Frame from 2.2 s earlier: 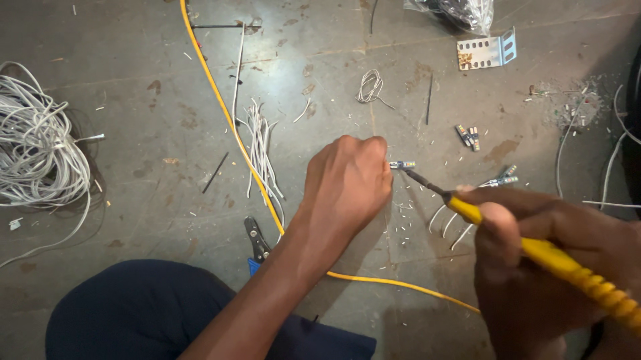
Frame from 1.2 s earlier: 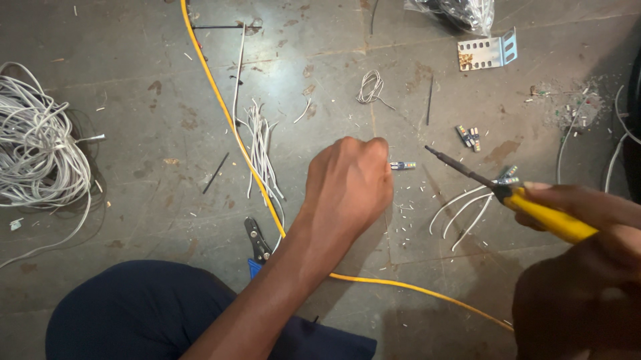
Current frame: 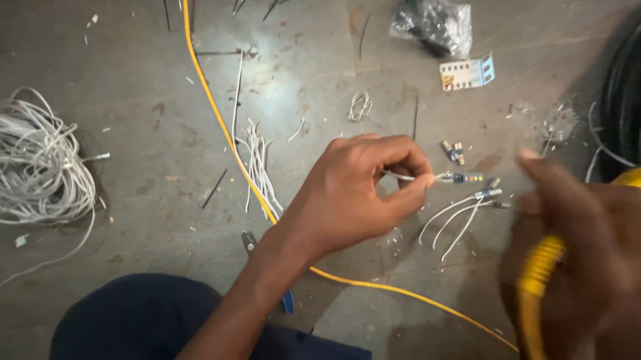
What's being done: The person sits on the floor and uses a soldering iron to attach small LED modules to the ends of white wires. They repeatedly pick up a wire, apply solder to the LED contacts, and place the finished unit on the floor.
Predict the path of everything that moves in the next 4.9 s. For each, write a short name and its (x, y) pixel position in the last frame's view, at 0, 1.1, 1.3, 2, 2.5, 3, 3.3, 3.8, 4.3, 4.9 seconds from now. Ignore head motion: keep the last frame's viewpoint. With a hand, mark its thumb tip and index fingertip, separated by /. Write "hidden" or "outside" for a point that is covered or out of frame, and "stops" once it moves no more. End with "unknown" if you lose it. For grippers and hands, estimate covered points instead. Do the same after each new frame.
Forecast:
yellow soldering iron: (613, 190) (553, 174) (553, 174) (542, 174) (537, 173) (520, 186) (520, 186) (533, 189) (635, 187) outside
LED module with white wire: (456, 178) (472, 188) (473, 188) (473, 188) (473, 187) (473, 185) (473, 185) (465, 189) (446, 189) (496, 202)
left hand: (427, 182)/(419, 174) (440, 196)/(430, 184) (440, 197)/(433, 185) (440, 198)/(432, 188) (442, 199)/(430, 188) (448, 201)/(437, 191) (442, 200)/(434, 188) (437, 196)/(426, 187) (430, 198)/(424, 192) (403, 149)/(400, 144)
right hand: (500, 213)/(528, 176) (463, 202)/(482, 172) (463, 201)/(483, 173) (461, 200)/(480, 173) (463, 199)/(480, 172) (462, 194)/(475, 166) (464, 198)/(479, 167) (487, 184)/(481, 193) outside/(574, 206) outside/(608, 203)

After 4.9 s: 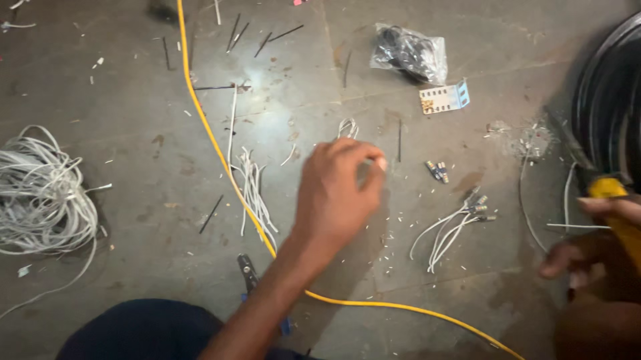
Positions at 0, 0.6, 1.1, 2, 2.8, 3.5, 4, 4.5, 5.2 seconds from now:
yellow soldering iron: (614, 203) (569, 224) (529, 184) (491, 179) (488, 175) (484, 174) (517, 175) (617, 194) (625, 202)
short white wire: hidden hidden hidden (250, 118) (260, 118) (278, 123) (320, 136) (433, 176) (438, 180)
left hand: (381, 164)/(379, 159) (249, 176)/(244, 171) (237, 176)/(236, 172) (255, 130)/(248, 137) (261, 132)/(255, 140) (277, 136)/(270, 142) (319, 147)/(308, 148) (419, 167)/(431, 158) (422, 173)/(435, 172)
right hand: (632, 216)/(570, 207) (583, 202)/(553, 201) (553, 181)/(538, 173) (516, 168)/(501, 169) (515, 161)/(496, 168) (512, 160)/(492, 165) (551, 176)/(542, 173) outside/(622, 199) outside

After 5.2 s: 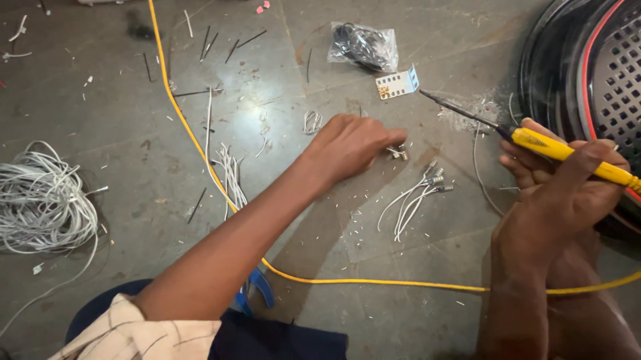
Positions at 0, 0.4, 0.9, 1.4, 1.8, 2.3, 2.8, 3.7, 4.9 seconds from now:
yellow soldering iron: (553, 149) (549, 146) (534, 141) (525, 139) (521, 144) (506, 140) (488, 143) (394, 158) (363, 166)
small blue LED module: (394, 152) (335, 157) (311, 170) (313, 167) (314, 165) (309, 168) stops
short white wire: (392, 149) (330, 155) (303, 164) (308, 161) (313, 170) (290, 168) (296, 172) (298, 174) (298, 179)
left hand: (377, 144)/(389, 142) (327, 154)/(331, 147) (299, 166)/(307, 148) (316, 164)/(295, 164) (320, 170)/(302, 150) (277, 167)/(279, 171) (291, 171)/(292, 178) (288, 172)/(283, 177) (288, 178)/(282, 183)
right hand: (590, 158)/(579, 151) (588, 159)/(578, 152) (569, 154)/(542, 141) (551, 157)/(537, 138) (554, 149)/(531, 135) (530, 155)/(498, 142) (516, 155)/(481, 144) (402, 165)/(421, 144) (356, 160)/(349, 166)

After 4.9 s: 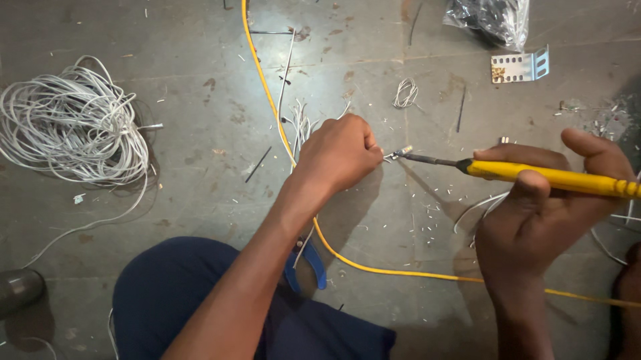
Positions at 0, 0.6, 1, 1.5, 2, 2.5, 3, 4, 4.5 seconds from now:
yellow soldering iron: (523, 174) (509, 179) (495, 189) (516, 189) (553, 184) (470, 141) (466, 137) (569, 188) (513, 192)
left hand: (374, 155)/(364, 158) (373, 154)/(365, 161) (372, 154)/(361, 164) (380, 156)/(366, 164) (378, 155)/(374, 156) (378, 164)/(376, 163) stops
right hand: (534, 170)/(483, 165) (508, 175)/(484, 154) (464, 186)/(462, 165) (507, 193)/(528, 169) (519, 182)/(528, 190) (408, 174)/(408, 155) (407, 172)/(405, 156) (607, 184)/(563, 176) (536, 184)/(544, 194)

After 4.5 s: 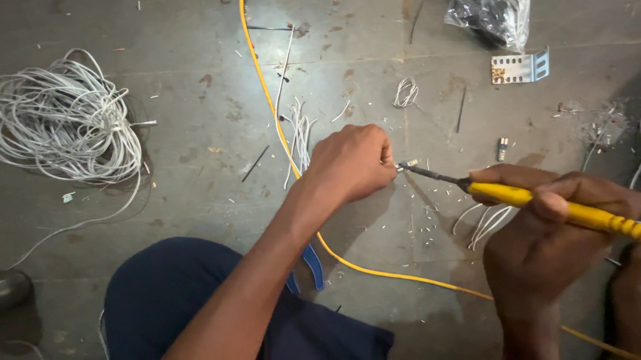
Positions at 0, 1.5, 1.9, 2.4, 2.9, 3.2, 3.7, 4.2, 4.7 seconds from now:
yellow soldering iron: (523, 198) (500, 135) (489, 133) (503, 135) (564, 183) (535, 188) (523, 187) stops
right hand: (549, 191)/(554, 200) (435, 180)/(428, 157) (417, 177)/(420, 161) (436, 174)/(436, 147) (608, 201)/(580, 197) (563, 187)/(568, 183) (547, 204)/(496, 181) (537, 201)/(503, 182) (545, 203)/(556, 185)

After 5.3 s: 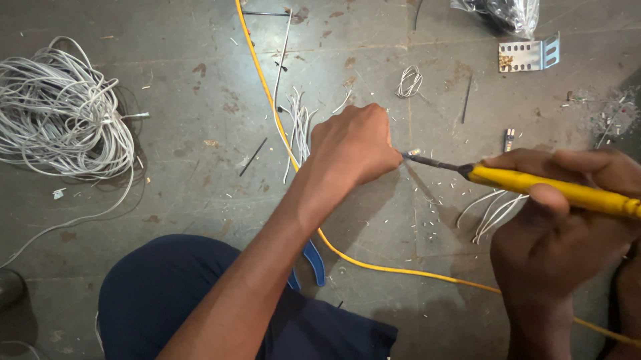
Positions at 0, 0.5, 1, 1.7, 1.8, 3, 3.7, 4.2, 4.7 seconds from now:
yellow soldering iron: (527, 183) (530, 184) (530, 185) (540, 187) (546, 186) (554, 188) (538, 190) (528, 189) (530, 190)
left hand: (381, 154)/(373, 146) (384, 156)/(373, 148) (381, 152)/(372, 150) (388, 146)/(383, 143) (390, 143)/(386, 141) (386, 155)/(383, 155) stops
right hand: (545, 199)/(502, 178) (550, 195)/(551, 182) (553, 193)/(513, 184) (572, 190)/(521, 180) (583, 189)/(519, 178) (600, 202)/(534, 186) (573, 205)/(514, 185) (558, 202)/(530, 180) (561, 196)/(558, 182)

